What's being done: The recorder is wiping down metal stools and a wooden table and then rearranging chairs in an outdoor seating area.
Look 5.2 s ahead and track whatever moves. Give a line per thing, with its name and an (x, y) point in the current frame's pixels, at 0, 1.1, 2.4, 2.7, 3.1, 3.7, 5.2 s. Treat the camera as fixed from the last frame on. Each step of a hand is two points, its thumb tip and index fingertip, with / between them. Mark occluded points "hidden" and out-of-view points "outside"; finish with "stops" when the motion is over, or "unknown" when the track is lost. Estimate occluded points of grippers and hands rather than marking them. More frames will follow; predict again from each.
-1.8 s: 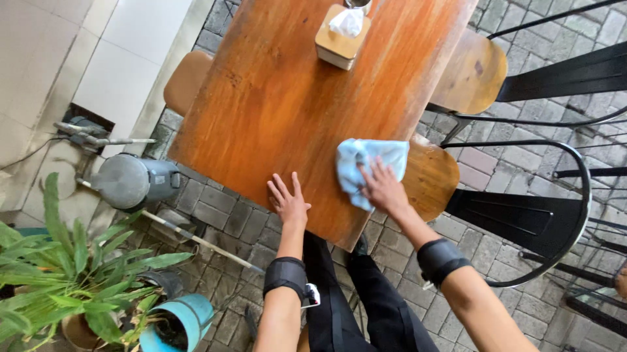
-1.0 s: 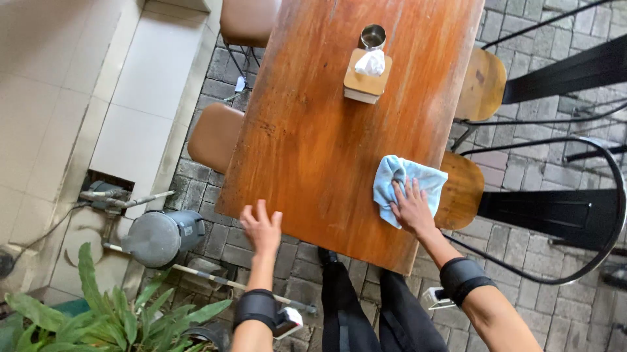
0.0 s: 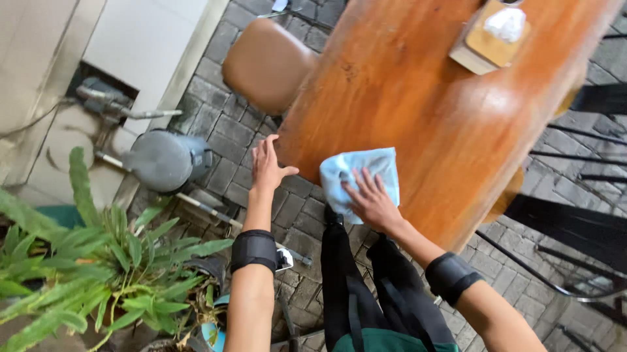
light blue cloth: (360, 181) (338, 106) (368, 124) (347, 199) (428, 161) (481, 199) (502, 142)
left hand: (292, 172)/(272, 136) (289, 174)/(268, 145) (287, 173)/(269, 144) (285, 174)/(269, 144) (285, 175)/(269, 146) (287, 177)/(270, 147) (466, 140)/(429, 109)
right hand: (352, 209)/(345, 184) (321, 129)/(322, 105) (360, 136)/(362, 115) (342, 213)/(335, 195) (419, 172)/(428, 153) (471, 202)/(485, 190) (498, 151)/(497, 135)

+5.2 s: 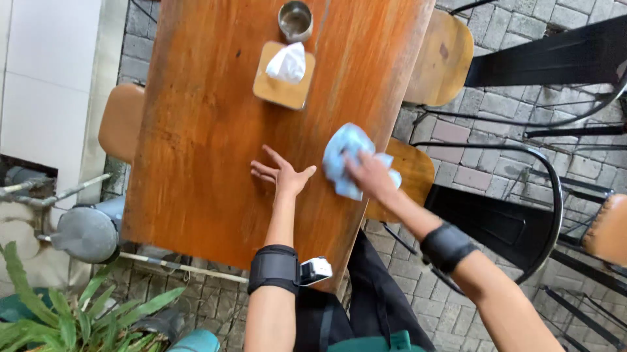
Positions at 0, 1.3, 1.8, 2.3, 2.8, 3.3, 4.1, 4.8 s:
light blue cloth: (355, 161) (365, 41) outside (369, 53) outside (362, 131) (333, 163) (207, 71)
left hand: (314, 170)/(265, 149) (320, 161)/(265, 149) (321, 162)/(267, 149) (322, 160)/(267, 148) (322, 158)/(267, 145) (320, 157)/(265, 144) (309, 166)/(267, 142) (140, 143)/(117, 134)
right hand: (355, 170)/(346, 156) (365, 60)/(357, 36) (399, 2)/outside (373, 74)/(362, 47) (395, 18)/outside (365, 149)/(351, 120) (324, 183)/(318, 158) (205, 95)/(195, 65)

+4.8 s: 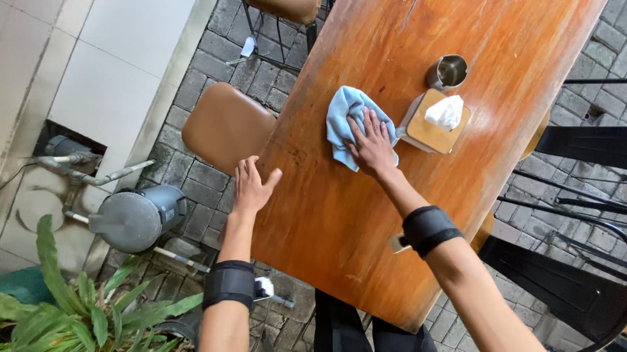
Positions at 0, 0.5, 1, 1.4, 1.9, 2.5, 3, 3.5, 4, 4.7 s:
light blue cloth: (358, 125) (333, 116) (305, 131) (353, 50) (303, 157) (287, 237) (406, 194) (431, 264) (414, 306) (395, 301)
left hand: (277, 171)/(256, 157) (255, 153)/(257, 163) (254, 154)/(258, 160) (255, 154)/(258, 160) (255, 153)/(257, 160) (238, 169)/(239, 167) (246, 198)/(235, 189) (296, 279)/(284, 263) (272, 319)/(263, 303) (166, 300)/(164, 288)
right hand: (346, 143)/(349, 117) (327, 136)/(331, 109) (314, 151)/(296, 131) (339, 67)/(350, 40) (306, 176)/(296, 153) (296, 257)/(277, 236) (390, 205)/(394, 181) (419, 268)/(416, 250) (398, 303)/(389, 287) (373, 284)/(376, 262)

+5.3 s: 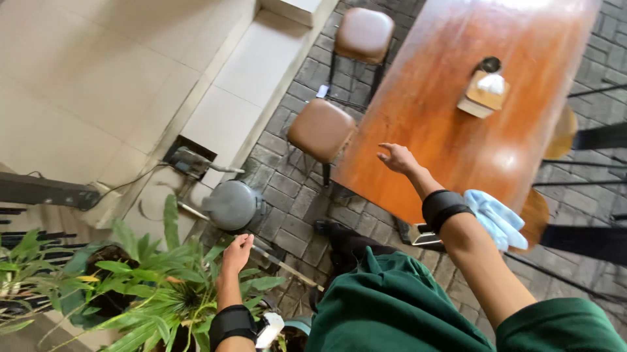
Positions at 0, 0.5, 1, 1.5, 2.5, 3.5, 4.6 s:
brown padded metal stool: (320, 130) (323, 139) (321, 126) (324, 126) (329, 116) (329, 109) (329, 109)
left hand: (252, 236)/(246, 235) (238, 170)/(226, 163) (266, 103)/(265, 97) (292, 111)/(292, 99) (308, 114)/(303, 101) (300, 113)/(298, 107) (297, 52)/(295, 52)
right hand: (379, 158)/(380, 147) (331, 108)/(336, 109) (325, 110)/(335, 112) (332, 127)/(345, 133) (344, 115)/(351, 118) (338, 114)/(345, 110) (370, 57)/(377, 63)

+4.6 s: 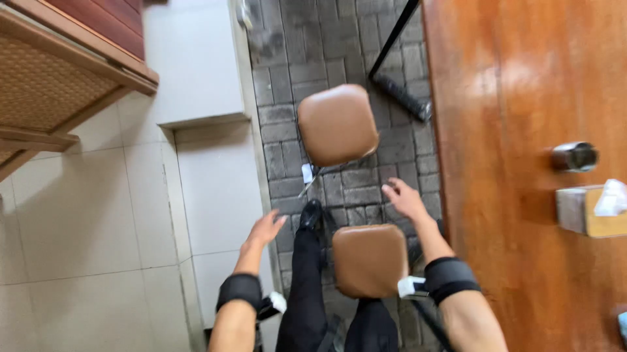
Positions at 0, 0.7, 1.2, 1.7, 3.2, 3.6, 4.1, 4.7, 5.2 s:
brown padded metal stool: (338, 124) (345, 132) (343, 135) (345, 143) (328, 133) stops
left hand: (285, 219)/(277, 209) (327, 148)/(302, 134) (324, 149)/(304, 130) (324, 156)/(302, 138) (306, 302)/(290, 276) (311, 337)/(293, 308) outside/(372, 338) outside/(520, 332) (621, 334)/(613, 309)
right hand: (384, 188)/(391, 179) (366, 125)/(380, 121) (366, 128)/(375, 125) (368, 139)/(384, 136) (395, 282)/(405, 252) (407, 319)/(416, 289) outside/(504, 338) outside outside

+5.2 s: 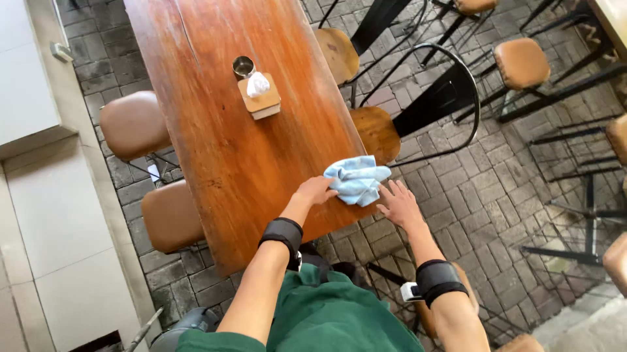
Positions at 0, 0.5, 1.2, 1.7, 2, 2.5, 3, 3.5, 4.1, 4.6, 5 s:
light blue cloth: (356, 180) (373, 175) (363, 123) (367, 169) (354, 135) (317, 56) outside (261, 39) (268, 13) outside (226, 30)
left hand: (336, 193)/(336, 180) (352, 176)/(347, 163) (352, 190)/(340, 182) (335, 164)/(323, 156) (338, 154)/(324, 145) (342, 108)/(321, 92) (340, 90)/(309, 68) (341, 96)/(310, 74) (339, 94)/(310, 72) stops
right hand: (379, 206)/(380, 183) (381, 188)/(364, 167) (368, 143)/(351, 136) (379, 178)/(362, 176) (367, 147)/(349, 143) (324, 73)/(311, 61) (300, 22)/(290, 9) (271, 57)/(256, 44) (277, 28)/(266, 16) outside (248, 41)/(220, 28)

